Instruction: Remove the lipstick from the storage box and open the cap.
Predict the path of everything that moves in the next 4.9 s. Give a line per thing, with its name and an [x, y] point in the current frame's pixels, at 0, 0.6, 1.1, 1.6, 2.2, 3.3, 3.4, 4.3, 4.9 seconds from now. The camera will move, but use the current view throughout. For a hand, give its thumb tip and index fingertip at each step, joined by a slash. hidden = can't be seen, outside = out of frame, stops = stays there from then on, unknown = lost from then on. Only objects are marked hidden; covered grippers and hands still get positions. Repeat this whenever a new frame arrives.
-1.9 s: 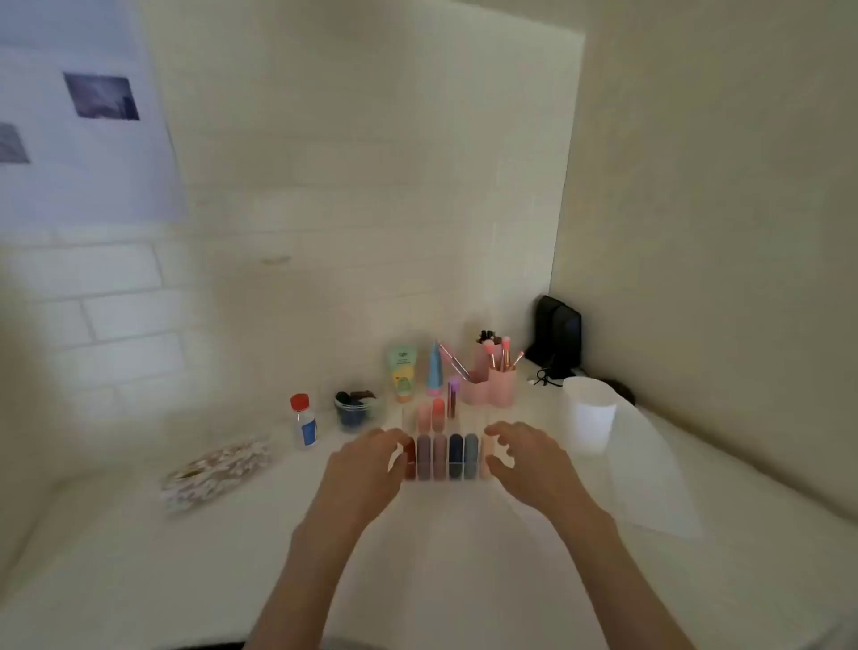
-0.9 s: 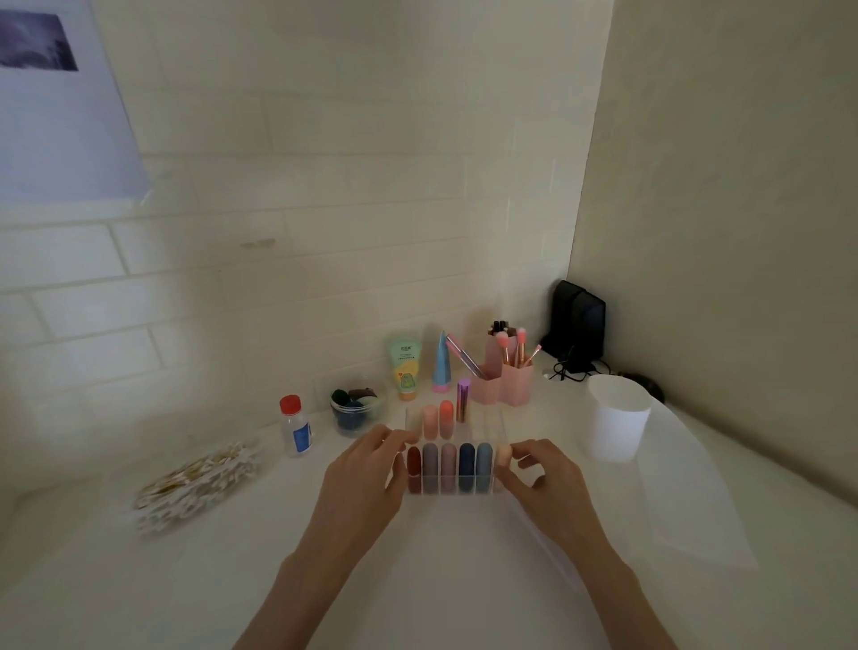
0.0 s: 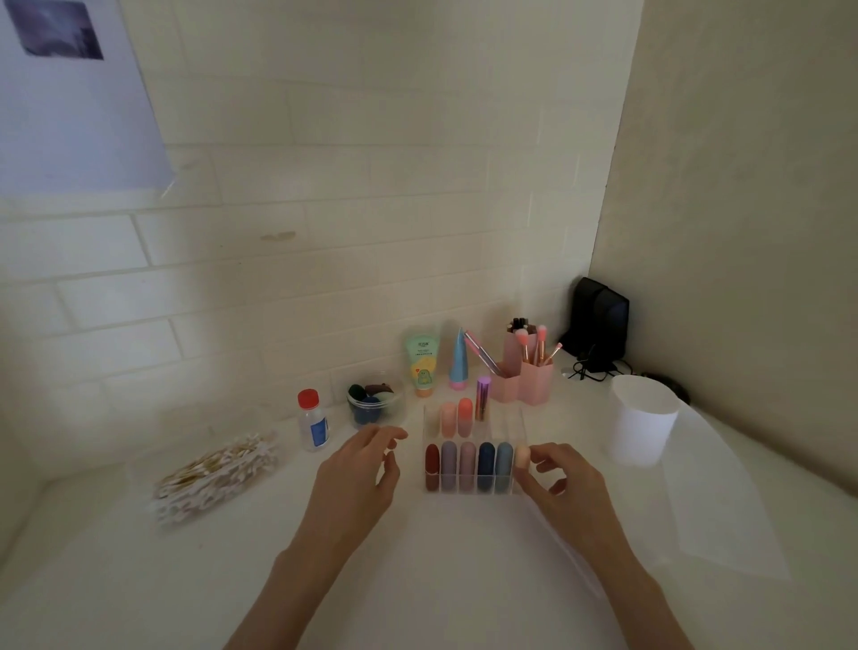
peach lipstick with red tip: [520, 468] [502, 436] [440, 459] [444, 468] [447, 470] [431, 479] [428, 476] [426, 471] [425, 484]
peach lipstick cap: [521, 454] [513, 417] [430, 438] [382, 429] [362, 485] hidden hidden hidden hidden
left hand: [391, 459]/[403, 436] [427, 433]/[434, 412] [433, 443]/[438, 426] [385, 426]/[390, 427] [365, 489]/[373, 476] [424, 476]/[424, 462] [422, 474]/[423, 461] [421, 471]/[428, 461] [428, 498]/[426, 476]
right hand: [517, 472]/[521, 461] [502, 439]/[505, 426] [432, 468]/[430, 457] [437, 480]/[445, 472] [442, 482]/[448, 473] [432, 493]/[425, 480] [433, 491]/[421, 481] [425, 494]/[433, 486] [415, 501]/[427, 491]

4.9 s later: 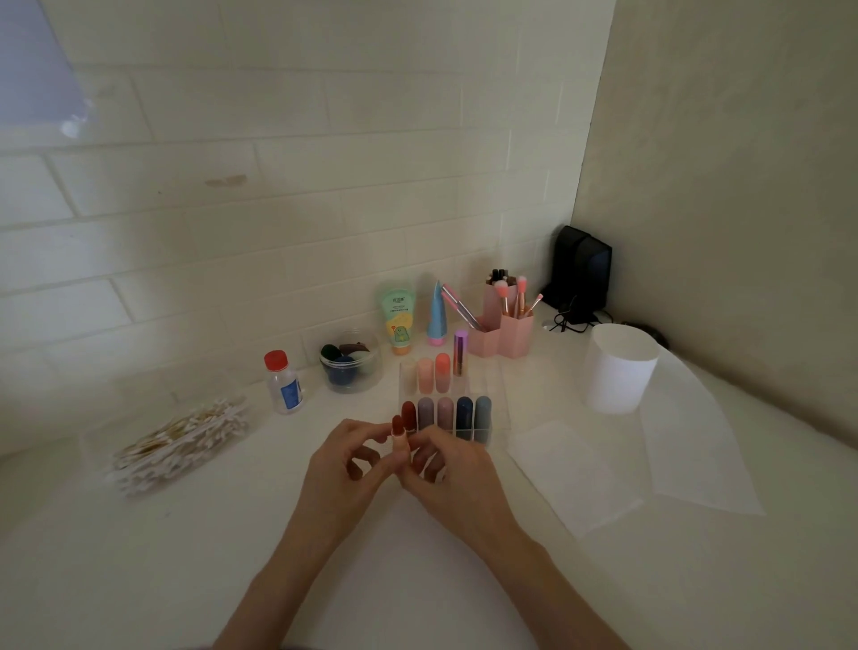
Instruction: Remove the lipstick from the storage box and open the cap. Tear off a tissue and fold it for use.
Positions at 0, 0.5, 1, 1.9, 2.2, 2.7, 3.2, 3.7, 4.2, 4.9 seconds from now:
peach lipstick with red tip: [401, 441] [404, 446] [380, 446] [372, 435] stops
white tissue roll: [621, 367] [621, 367] [621, 367] [621, 367] [621, 367] [621, 367] [619, 365] [618, 366] [507, 389] [446, 392]
left hand: [403, 455]/[401, 433] [355, 445]/[376, 437] [317, 442]/[333, 429] [350, 453]/[326, 435] [344, 444]/[311, 422] [452, 422]/[468, 412] [606, 419]/[618, 394] [601, 427]/[584, 372] [558, 444]/[488, 346] [486, 413]/[438, 336]
right hand: [391, 458]/[404, 448] [397, 456]/[408, 444] [376, 444]/[387, 453] [366, 445]/[375, 444] [370, 445]/[385, 433] [527, 382]/[536, 364] [601, 368]/[656, 336] [618, 371]/[660, 327] [529, 398]/[555, 359] [631, 423]/[655, 459]

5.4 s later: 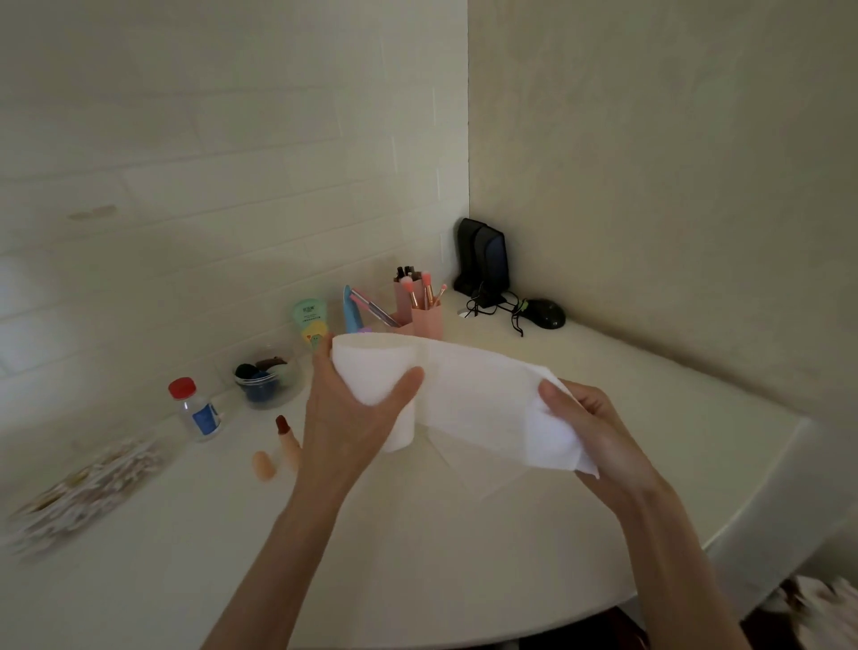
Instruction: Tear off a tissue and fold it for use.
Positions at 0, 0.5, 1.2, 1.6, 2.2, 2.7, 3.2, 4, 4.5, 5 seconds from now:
white tissue roll: [375, 386] [401, 410] [380, 400] [373, 399] [412, 398] [359, 355] [381, 371] [429, 384] [522, 348] [522, 348]
white tissue sheet: [516, 413] [501, 405] [471, 405] [463, 410] [487, 404] [522, 397] [431, 477] [435, 469] stops
left hand: [421, 373]/[351, 338] [435, 394]/[377, 361] [405, 390]/[381, 371] [398, 390]/[366, 376] [453, 399]/[368, 361] [415, 360]/[325, 332] [414, 375]/[351, 332] [467, 415]/[388, 357] [424, 458]/[427, 430] [400, 469]/[408, 448]
right hand: [538, 385]/[516, 404] [528, 382]/[495, 374] [492, 374]/[457, 373] [478, 377]/[475, 407] [494, 378]/[484, 392] [550, 380]/[541, 408] [406, 439]/[407, 438] [421, 402]/[441, 347] [495, 347]/[547, 319] [480, 372]/[480, 358]

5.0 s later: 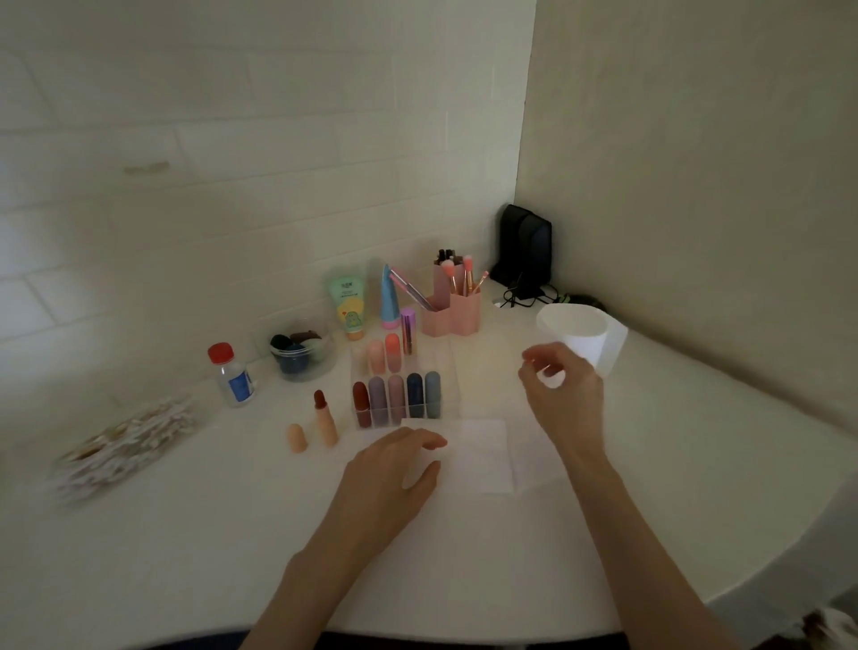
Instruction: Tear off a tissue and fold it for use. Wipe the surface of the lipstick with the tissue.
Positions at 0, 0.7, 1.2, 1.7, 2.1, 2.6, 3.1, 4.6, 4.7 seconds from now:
peach lipstick with red tip: [326, 421] [326, 421] [323, 417] [328, 411] [340, 396] [348, 400] [365, 407] [366, 407] [372, 400]
white tissue sheet: [466, 456] [436, 467] [433, 468] [414, 457] [389, 431] [393, 432] [397, 444] [384, 451] [389, 449]
left hand: [437, 456]/[445, 436] [345, 438]/[313, 427] [338, 429]/[312, 422] [358, 430]/[353, 419] [351, 419]/[365, 409] [357, 426]/[358, 422] [360, 433]/[380, 436] [369, 439]/[376, 429] [367, 434]/[385, 422]
right hand: [524, 365]/[526, 351] [455, 429]/[463, 428] [453, 429]/[463, 431] [418, 412]/[418, 418] [380, 391]/[382, 396] [408, 398]/[391, 390] [373, 421]/[363, 409] [371, 417]/[362, 412] [378, 416]/[366, 404]

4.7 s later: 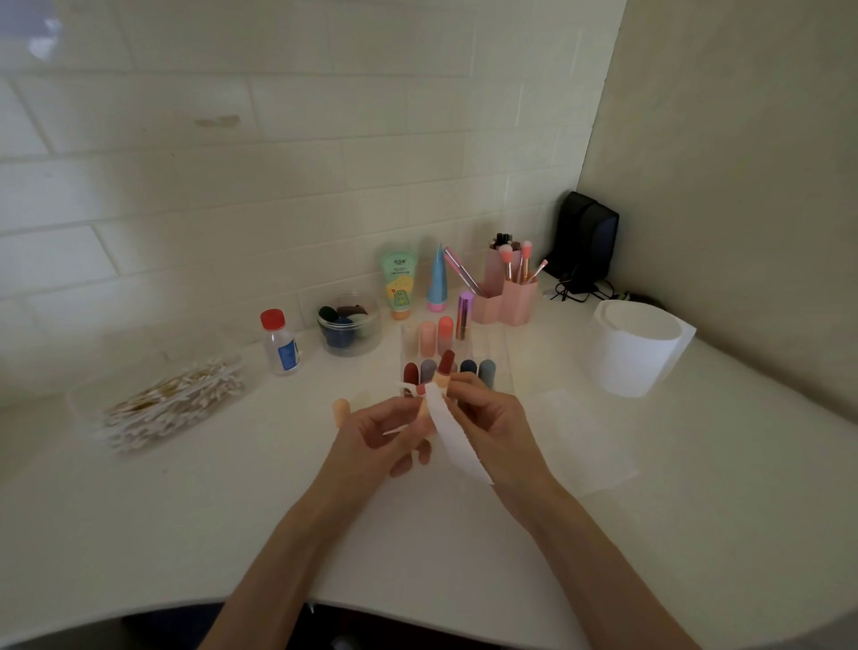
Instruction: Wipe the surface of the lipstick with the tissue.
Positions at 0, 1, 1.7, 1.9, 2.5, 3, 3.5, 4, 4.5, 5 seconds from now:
peach lipstick with red tip: [437, 385] [435, 387] [433, 392] [433, 391] [433, 389] [430, 390] [432, 389] [429, 388] [429, 390] [415, 413]
white tissue sheet: [456, 438] [449, 439] [443, 440] [444, 439] [446, 436] [442, 438] [442, 433] [440, 434] [440, 434] [493, 402]
left hand: [424, 418]/[443, 408] [419, 417]/[437, 419] [411, 419]/[434, 432] [412, 418]/[434, 421] [406, 417]/[439, 427] [407, 415]/[438, 424] [407, 415]/[434, 419] [411, 415]/[433, 414] [413, 421]/[425, 411] [420, 429]/[416, 411]
right hand: [436, 401]/[423, 387] [431, 400]/[422, 392] [431, 396]/[422, 393] [431, 399]/[422, 393] [428, 397]/[421, 390] [427, 397]/[419, 389] [430, 395]/[422, 383] [426, 398]/[418, 384] [429, 398]/[422, 392] [485, 373]/[479, 369]

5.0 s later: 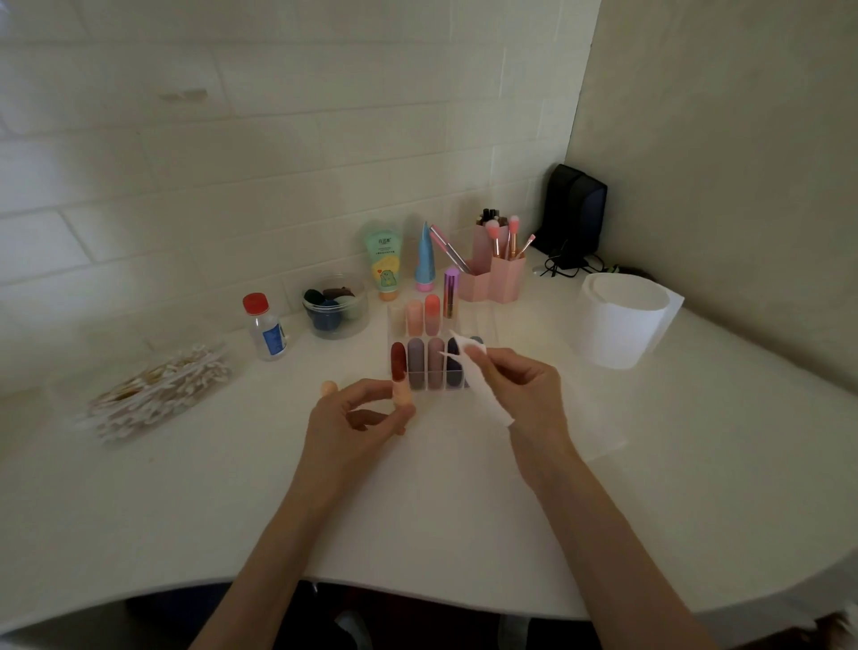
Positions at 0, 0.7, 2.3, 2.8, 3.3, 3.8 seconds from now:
peach lipstick with red tip: [401, 391] [428, 383] stops
peach lipstick cap: [328, 389] [328, 389] [323, 389] [296, 406] [299, 412] [316, 417]
white tissue sheet: [480, 378] [516, 369] [528, 389] [350, 456] [320, 434] [337, 430]
left hand: [408, 408]/[403, 390] [433, 398]/[428, 387] [336, 390]/[335, 389] [295, 395]/[311, 409] [310, 399]/[320, 417] [311, 411]/[330, 424]
right hand: [471, 348]/[465, 345] [505, 347]/[496, 332] [462, 400]/[443, 382] [379, 434]/[380, 410] [327, 429]/[327, 404] [333, 428]/[337, 409]

